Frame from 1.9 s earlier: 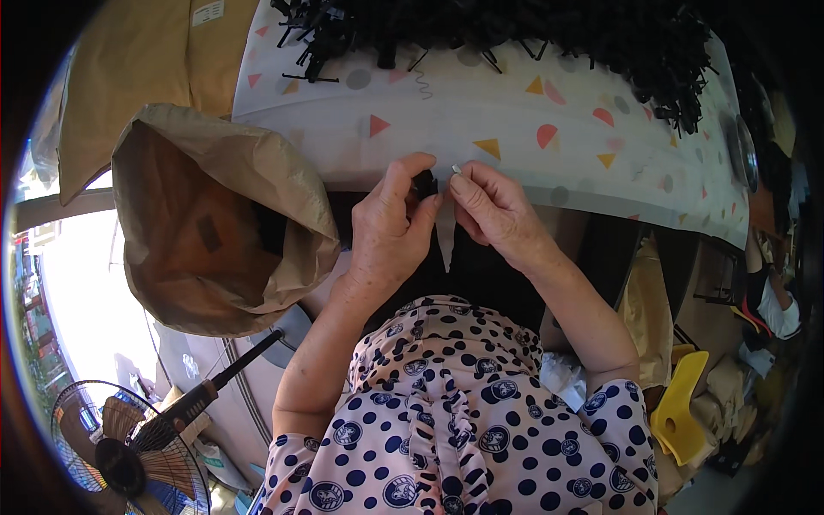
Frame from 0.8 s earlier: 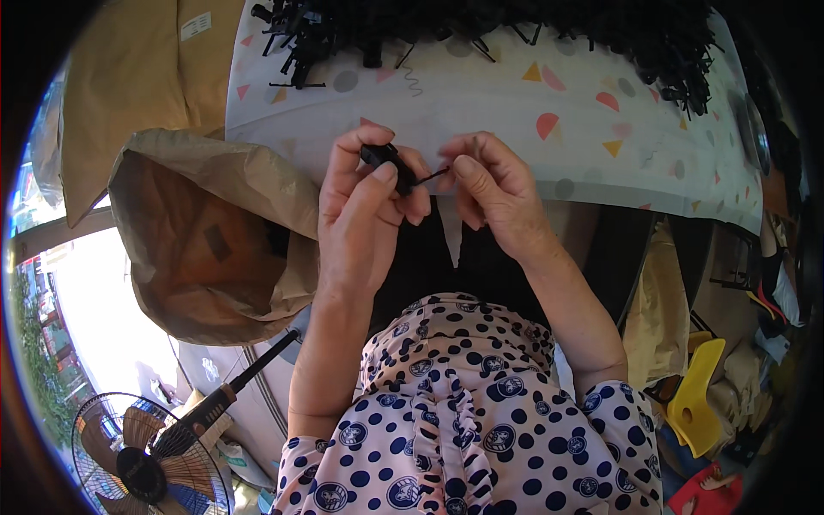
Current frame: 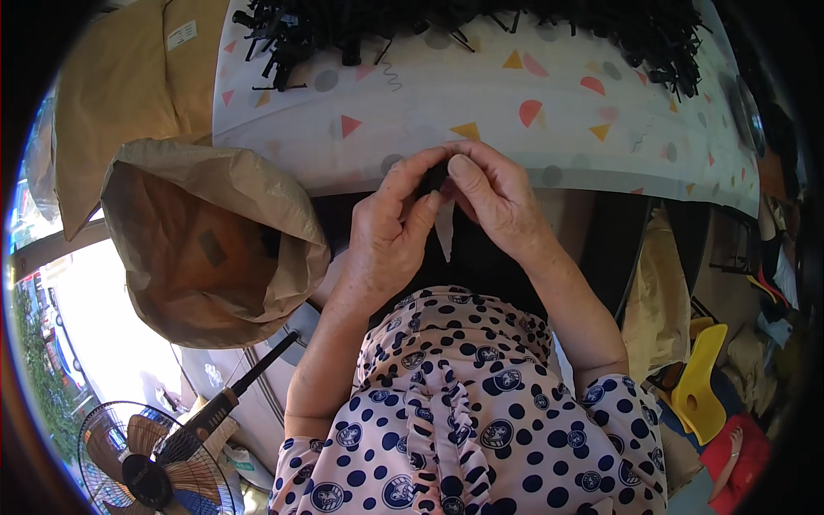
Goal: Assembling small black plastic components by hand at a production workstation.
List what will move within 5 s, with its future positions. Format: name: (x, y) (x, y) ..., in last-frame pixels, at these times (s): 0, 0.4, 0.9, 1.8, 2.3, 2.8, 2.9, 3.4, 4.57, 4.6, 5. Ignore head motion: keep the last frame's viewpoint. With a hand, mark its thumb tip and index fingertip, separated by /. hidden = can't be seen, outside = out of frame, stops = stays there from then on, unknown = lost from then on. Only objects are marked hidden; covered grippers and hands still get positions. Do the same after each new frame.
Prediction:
small metal trimming blade: (457, 151) (424, 166) (397, 161) hidden hidden hidden hidden (435, 190) (486, 136) (485, 138) (471, 155)
black plastic component: (434, 178) (414, 164) (390, 165) (271, 242) hidden hidden hidden hidden hidden hidden hidden
black plastic component: hidden hidden hidden (511, 16) (474, 135) (465, 209) (458, 195) (427, 187) (439, 171) (442, 173) (440, 184)
left hand: (434, 196)/(438, 151) (413, 186)/(413, 141) (389, 181)/(390, 144) (270, 251)/(269, 228) (384, 150)/(430, 133) (418, 182)/(467, 167) (425, 188)/(454, 161) (431, 203)/(426, 162) (429, 173)/(433, 133) (432, 174)/(436, 134) (451, 201)/(450, 155)
right hand: (453, 162)/(434, 159) (430, 165)/(408, 153) (399, 164)/(385, 145) (510, 26)/(513, 7) (504, 135)/(486, 105) (488, 190)/(469, 165) (479, 185)/(465, 155) (440, 194)/(424, 172) (463, 159)/(457, 155) (464, 160)/(459, 157) (451, 179)/(454, 183)

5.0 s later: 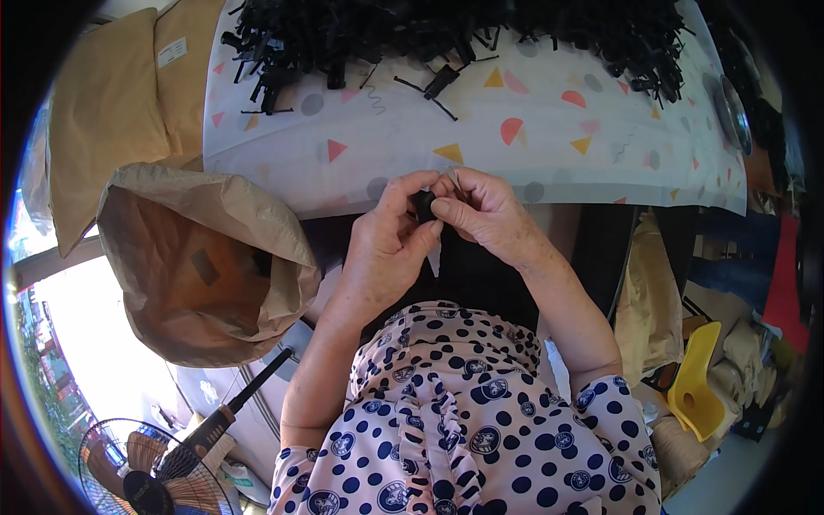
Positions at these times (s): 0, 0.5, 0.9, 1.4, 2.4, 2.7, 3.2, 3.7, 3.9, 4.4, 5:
small metal trimming blade: (453, 176) (404, 204) hidden hidden (398, 210) (403, 201) (463, 175) (464, 178) (456, 180) (413, 193) (432, 191)
black plastic component: (424, 206) (393, 205) (346, 210) hidden hidden hidden hidden hidden hidden hidden hidden
black plastic component: (440, 82) (440, 82) (440, 82) (409, 128) (387, 212) (392, 209) (385, 188) (441, 220) (430, 214) (400, 193) (258, 231)
left hand: (435, 222)/(433, 177) (406, 219)/(394, 192) (345, 220)/(328, 198) (360, 219)/(329, 159) (407, 221)/(394, 196) (401, 219)/(394, 193) (381, 186)/(387, 150) (433, 216)/(447, 182) (438, 228)/(440, 183) (401, 212)/(398, 171) (270, 243)/(258, 214)
right hand: (434, 201)/(437, 205) (409, 206)/(406, 208) (369, 197)/(369, 190) (441, 156)/(445, 147) (405, 215)/(411, 212) (408, 208)/(407, 205) (441, 190)/(431, 181) (448, 208)/(438, 199) (436, 201)/(434, 192) (414, 196)/(397, 180) (435, 129)/(435, 101)

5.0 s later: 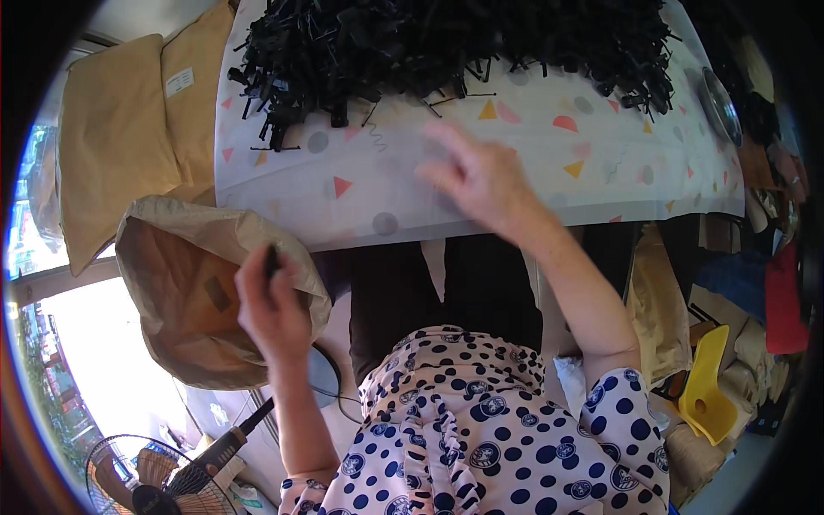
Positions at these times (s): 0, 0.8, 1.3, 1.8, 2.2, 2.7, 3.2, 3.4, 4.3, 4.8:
small metal trimming blade: (433, 222) (457, 218) (434, 244) (426, 276) hidden hidden hidden (463, 315) (436, 331) hidden
black plastic component: hidden (419, 210) (405, 229) (414, 270) (392, 300) (384, 304) (430, 322) (437, 349) (429, 321) (385, 295)
left hand: (283, 273)/(271, 246) (437, 229)/(415, 181) (415, 240)/(401, 203) (422, 283)/(417, 258) (391, 307)/(394, 294) (396, 306)/(391, 292) (417, 333)/(427, 290) (431, 357)/(446, 312) (426, 334)/(427, 305) (382, 306)/(382, 279)
right hand: (433, 163)/(432, 135) (446, 228)/(446, 221) (436, 248)/(434, 239) (432, 283)/(431, 274) (404, 303)/(404, 294) (423, 315)/(417, 298) (459, 323)/(457, 317) (457, 336)/(441, 317) (443, 337)/(423, 314) (390, 299)/(373, 276)

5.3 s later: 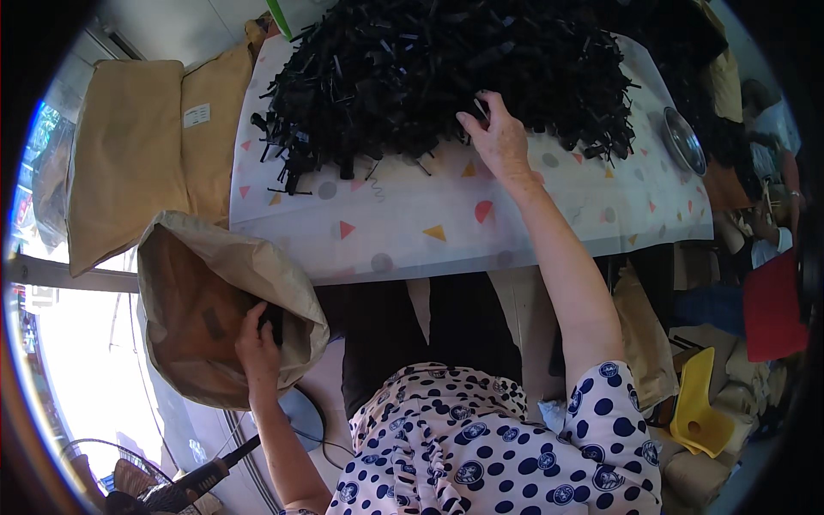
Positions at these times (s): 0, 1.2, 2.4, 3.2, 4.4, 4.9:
small metal trimming blade: hidden hidden hidden (403, 267) (409, 263) (428, 240)
black plastic component: hidden (429, 269) (398, 275) (398, 272) (396, 262) (393, 271)
left hand: (265, 326)/(262, 305) (400, 263)/(419, 253) (394, 286)/(394, 255) (404, 281)/(399, 251) (396, 271)/(396, 243) (387, 274)/(388, 244)
right hand: (465, 118)/(484, 101) (438, 263)/(426, 251) (400, 272)/(390, 257) (406, 265)/(392, 247) (411, 265)/(401, 246) (414, 258)/(411, 254)

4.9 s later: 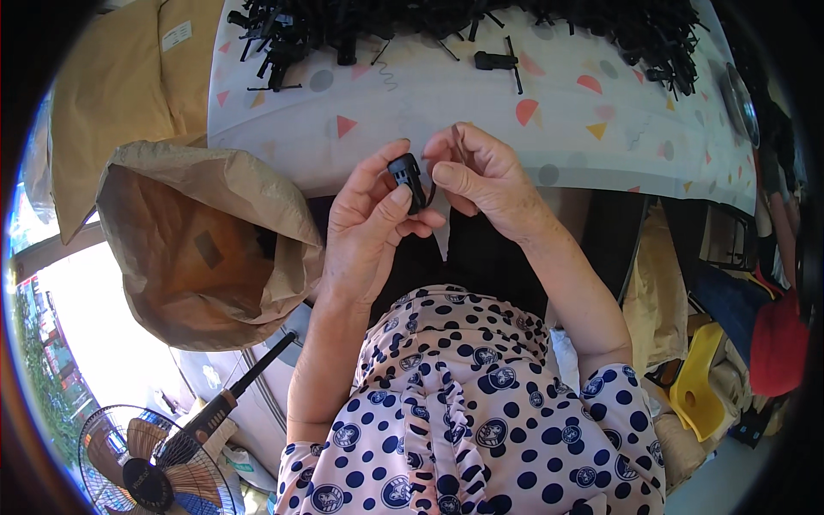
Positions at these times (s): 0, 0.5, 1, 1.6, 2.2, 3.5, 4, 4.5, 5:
small metal trimming blade: (458, 142) (438, 163) (418, 180) hidden hidden (424, 184) (427, 181) (426, 181) (463, 160)
black plastic component: (408, 182) (421, 198) (411, 196) (411, 189) hidden hidden hidden hidden hidden
black plastic component: (494, 61) (494, 61) (494, 61) (494, 61) (485, 60) (419, 180) (421, 178) (423, 181) (386, 161)
left hand: (400, 186)/(402, 145) (425, 210)/(427, 163) (421, 215)/(415, 170) (417, 200)/(408, 174) (228, 265)/(212, 245) (421, 200)/(421, 159) (421, 197)/(422, 156) (417, 193)/(425, 155) (385, 168)/(376, 131)
right hand: (437, 165)/(433, 159) (427, 191)/(426, 189) (422, 197)/(424, 202) (425, 192)/(425, 192) (487, 72)/(495, 57) (430, 187)/(419, 164) (432, 187)/(420, 158) (430, 186)/(420, 160) (442, 171)/(433, 149)

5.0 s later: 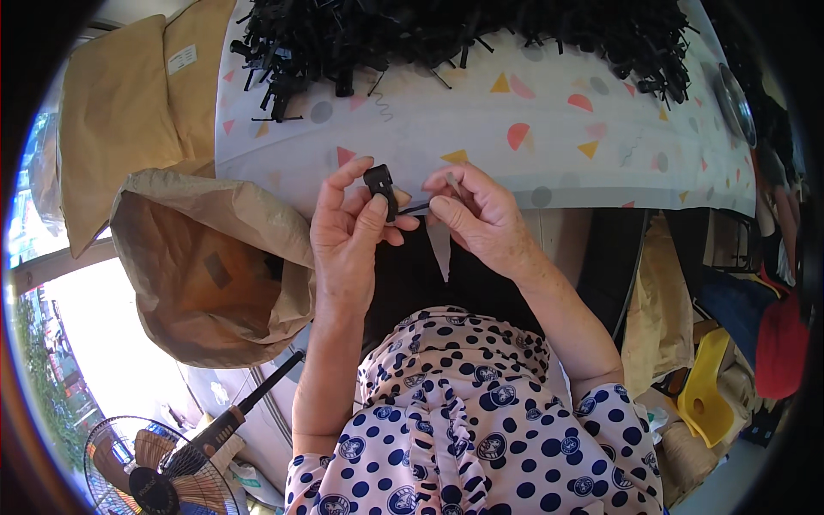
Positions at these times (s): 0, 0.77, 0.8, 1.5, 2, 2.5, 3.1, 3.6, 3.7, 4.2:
small metal trimming blade: (455, 185) hidden hidden hidden hidden hidden hidden (425, 220) (423, 220) hidden
black plastic component: (381, 191) (410, 215) (407, 214) (393, 211) (223, 274) hidden hidden hidden hidden hidden
black plastic component: hidden hidden hidden hidden hidden (525, 90) (435, 246) (417, 216) (416, 216) (421, 201)
left hand: (381, 197)/(371, 161) (426, 233)/(418, 193) (424, 232)/(416, 194) (404, 224)/(392, 200) (234, 279)/(218, 257) (305, 265)/(303, 239) (412, 229)/(438, 216) (423, 234)/(414, 199) (420, 233)/(413, 198) (408, 221)/(413, 192)
right hand: (434, 198)/(426, 175) (427, 214)/(431, 223) (429, 214)/(430, 224) (413, 209)/(412, 210) (560, 47)/(577, 43) (531, 103)/(536, 88) (460, 237)/(441, 223) (430, 226)/(418, 205) (428, 225)/(415, 205) (422, 211)/(411, 196)

